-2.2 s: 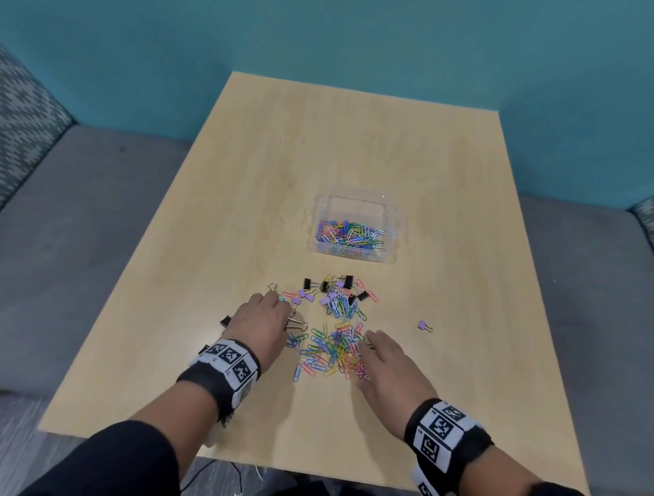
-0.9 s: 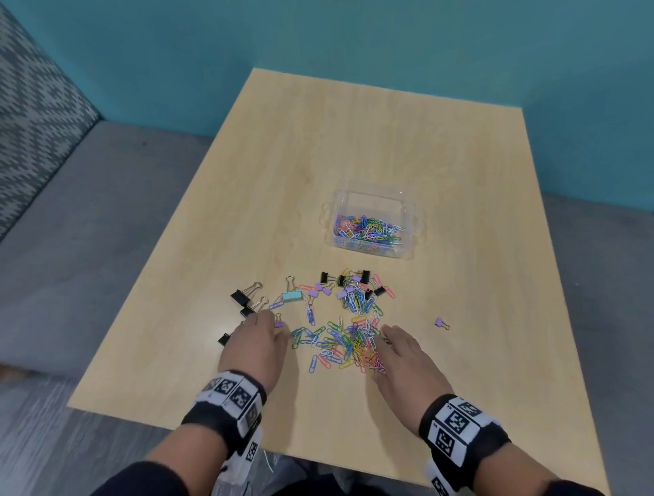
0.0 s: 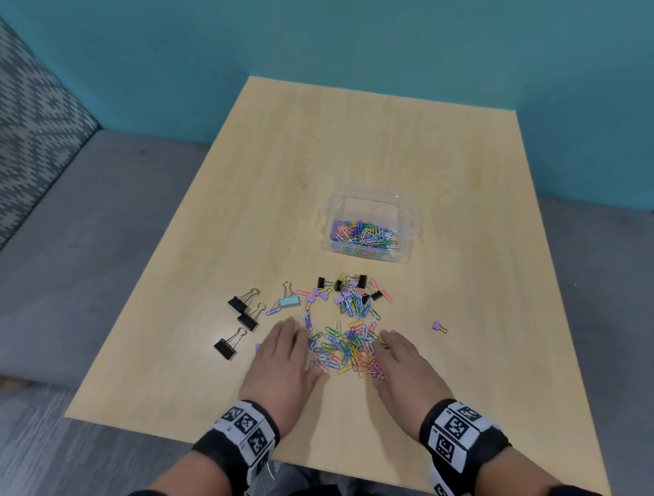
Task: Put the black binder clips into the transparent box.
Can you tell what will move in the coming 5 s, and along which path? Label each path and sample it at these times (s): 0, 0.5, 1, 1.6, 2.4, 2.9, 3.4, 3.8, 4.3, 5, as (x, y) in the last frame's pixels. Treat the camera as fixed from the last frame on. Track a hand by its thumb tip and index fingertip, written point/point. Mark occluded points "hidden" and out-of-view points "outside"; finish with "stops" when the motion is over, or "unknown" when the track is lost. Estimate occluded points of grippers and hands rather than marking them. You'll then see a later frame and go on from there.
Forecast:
pile of colored paper clips: (344, 349) (338, 347) (341, 346) (333, 350) (333, 358) (324, 357) (324, 357) (329, 360) (345, 359) (339, 345)
light blue binder clip: (289, 301) (302, 305) (276, 316) stops
left hand: (319, 367)/(299, 335) (320, 354)/(302, 329) (324, 362)/(308, 336) (324, 369)/(307, 341) (321, 353)/(316, 328) (298, 343)/(289, 331) (296, 334)/(288, 322) (298, 333)/(299, 301) (321, 361)/(311, 332) (317, 318)/(330, 281)
right hand: (379, 381)/(375, 345) (355, 381)/(359, 335) (355, 363)/(360, 329) (348, 349)/(351, 309) (336, 350)/(338, 313) (342, 371)/(341, 335) (348, 379)/(348, 350) (351, 377)/(352, 354) (356, 339)/(352, 307) (360, 327)/(344, 295)

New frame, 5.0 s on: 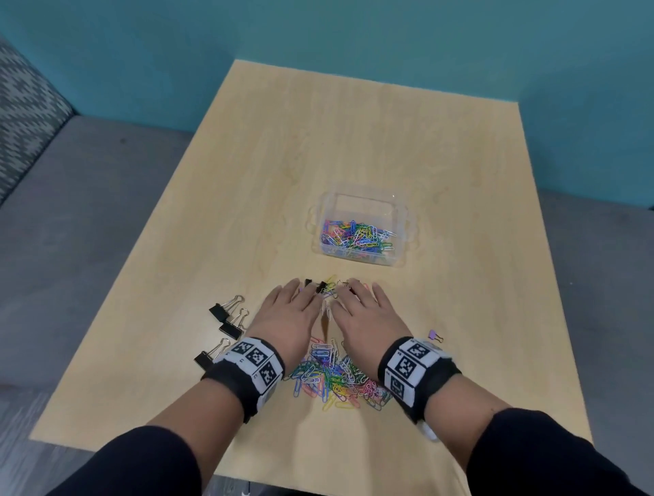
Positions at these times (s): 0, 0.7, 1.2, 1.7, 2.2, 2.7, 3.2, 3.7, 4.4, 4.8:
pile of colored paper clips: (332, 376) (332, 376) (332, 376) (332, 376) (332, 376) (332, 376) (323, 373) (361, 377) stops
small black binder clip: (308, 282) (294, 279) hidden hidden hidden (294, 279) stops
small black binder clip: (321, 287) (317, 294) (323, 298) (305, 291) (288, 283) (271, 276) stops
small black binder clip: (357, 305) (357, 305) (357, 305) (357, 305) (357, 305) (357, 305) (357, 305) (356, 304) (342, 304) (337, 308)
left hand: (306, 326)/(320, 287) (289, 309)/(306, 286) (299, 315)/(325, 291) (322, 289)/(312, 285) (317, 287)/(314, 285) (269, 282)/(272, 276) (296, 384)/(298, 358) (354, 337)/(356, 309) (342, 328)/(338, 308) (346, 326)/(347, 303)
right hand: (351, 337)/(335, 303) (336, 334)/(317, 301) (334, 355)/(329, 308) (336, 364)/(335, 327) (340, 365)/(338, 326) (330, 336)/(308, 294) (356, 386)/(342, 350) (395, 351)/(381, 318) (394, 319)/(380, 287) (378, 319)/(372, 277)

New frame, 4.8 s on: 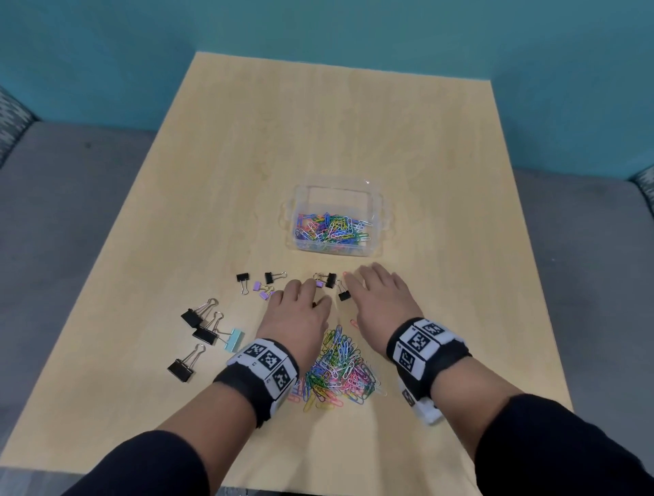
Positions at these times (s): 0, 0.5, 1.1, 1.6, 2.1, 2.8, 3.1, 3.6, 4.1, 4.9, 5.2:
pile of colored paper clips: (336, 372) (336, 370) (323, 373) (325, 373) (327, 360) (330, 370) (326, 371) (326, 377) (326, 377) (329, 376) (333, 375)
left hand: (323, 322)/(324, 298) (310, 389)/(319, 359) (314, 390)/(311, 343) (317, 414)/(306, 345) (300, 409)/(312, 373) (304, 366)/(306, 367) (314, 335)/(308, 338) (322, 213)/(325, 211) (253, 438)/(246, 433) (326, 420)/(317, 349) (321, 409)/(324, 363)
right hand: (357, 312)/(347, 270) (365, 381)/(344, 339) (330, 385)/(335, 340) (342, 408)/(343, 343) (360, 394)/(342, 371) (371, 372)/(353, 365) (360, 337)/(358, 340) (342, 211)/(343, 209) (431, 435)/(418, 422) (337, 401)/(336, 345) (368, 399)/(347, 361)

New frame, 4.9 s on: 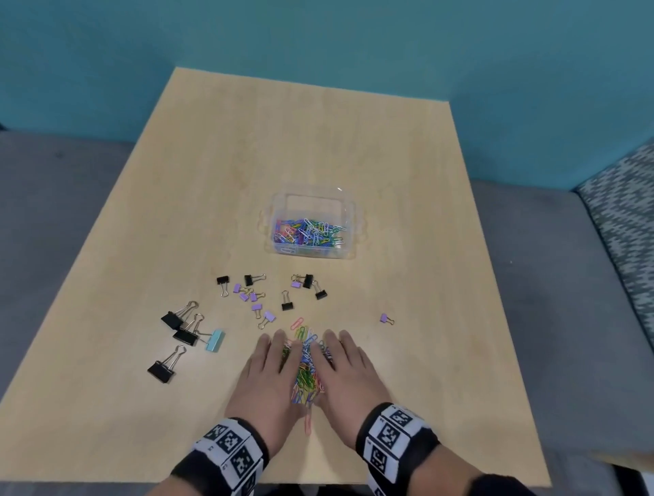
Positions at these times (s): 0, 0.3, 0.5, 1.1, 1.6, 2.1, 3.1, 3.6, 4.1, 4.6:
pile of colored paper clips: (308, 368) (311, 367) (315, 364) (314, 366) (316, 354) (316, 354) (310, 359) (317, 364) stops
left hand: (306, 412)/(296, 345) (301, 403)/(304, 358) (288, 392)/(298, 373) (293, 360)/(291, 360) (292, 218)/(291, 220) (295, 389)/(307, 386) (315, 385)/(304, 332) (273, 392)/(294, 377) (293, 357)/(296, 358) (290, 237)/(291, 236)
right hand: (316, 392)/(314, 339) (344, 389)/(325, 355) (350, 376)/(327, 354) (341, 354)/(341, 354) (328, 220)/(332, 219) (364, 375)/(358, 377) (321, 384)/(320, 337) (356, 379)/(333, 363) (349, 358)/(344, 360) (341, 235)/(339, 235)

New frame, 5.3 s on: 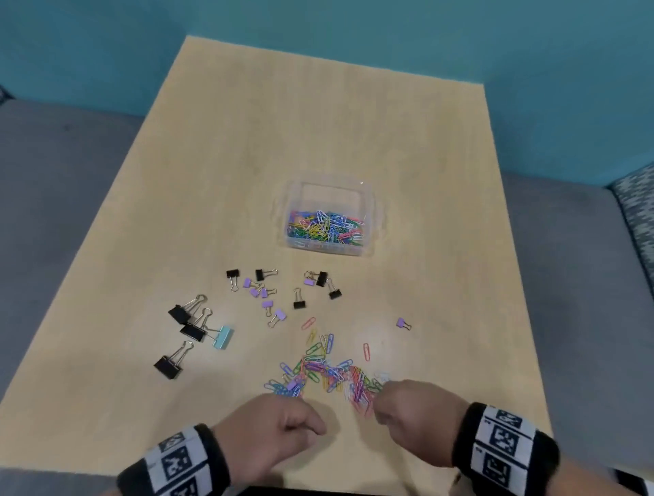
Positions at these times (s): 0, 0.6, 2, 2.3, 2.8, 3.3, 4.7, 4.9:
pile of colored paper clips: (325, 374) (323, 376) (329, 369) (327, 375) (327, 375) (331, 373) (327, 388) (328, 382)
left hand: (317, 441)/(326, 436) (293, 425)/(291, 367) (309, 362)/(304, 368) (310, 329)/(303, 331) (321, 211)/(318, 205) (289, 380)/(308, 340) (307, 402)/(319, 374) (287, 402)/(310, 387)
right hand: (394, 419)/(386, 426) (366, 401)/(356, 352) (360, 368)/(354, 369) (360, 331)/(360, 334) (348, 211)/(344, 203) (361, 379)/(332, 335) (358, 408)/(337, 376) (366, 419)/(345, 387)

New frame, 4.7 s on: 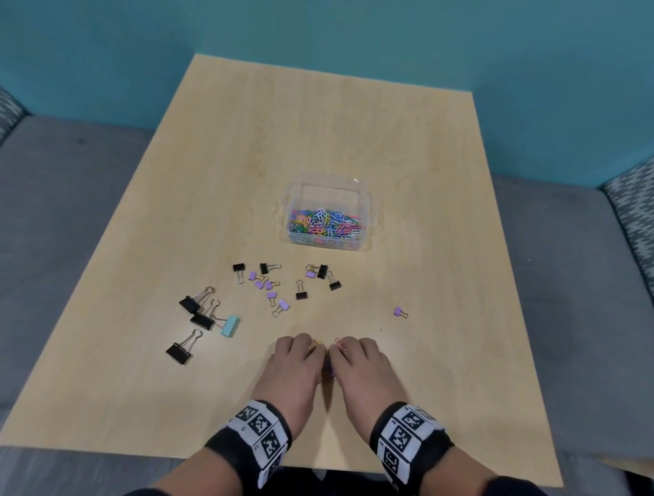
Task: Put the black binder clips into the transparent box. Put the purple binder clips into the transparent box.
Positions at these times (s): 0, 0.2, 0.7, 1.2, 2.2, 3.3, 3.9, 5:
pile of colored paper clips: (328, 370) (329, 364) (329, 361) (326, 365) (326, 365) (327, 354) (331, 348) (324, 349)
left hand: (310, 385)/(321, 358) (291, 385)/(312, 370) (297, 353)/(303, 356) (299, 288)/(302, 285) (286, 421)/(275, 425) (305, 378)/(315, 358) (300, 352)/(299, 355) (303, 213)/(309, 202)
right hand: (358, 388)/(337, 359) (366, 399)/(345, 369) (364, 356)/(352, 354) (361, 305)/(358, 298) (407, 431)/(401, 426) (364, 370)/(340, 350) (354, 348)/(353, 347) (363, 216)/(360, 205)

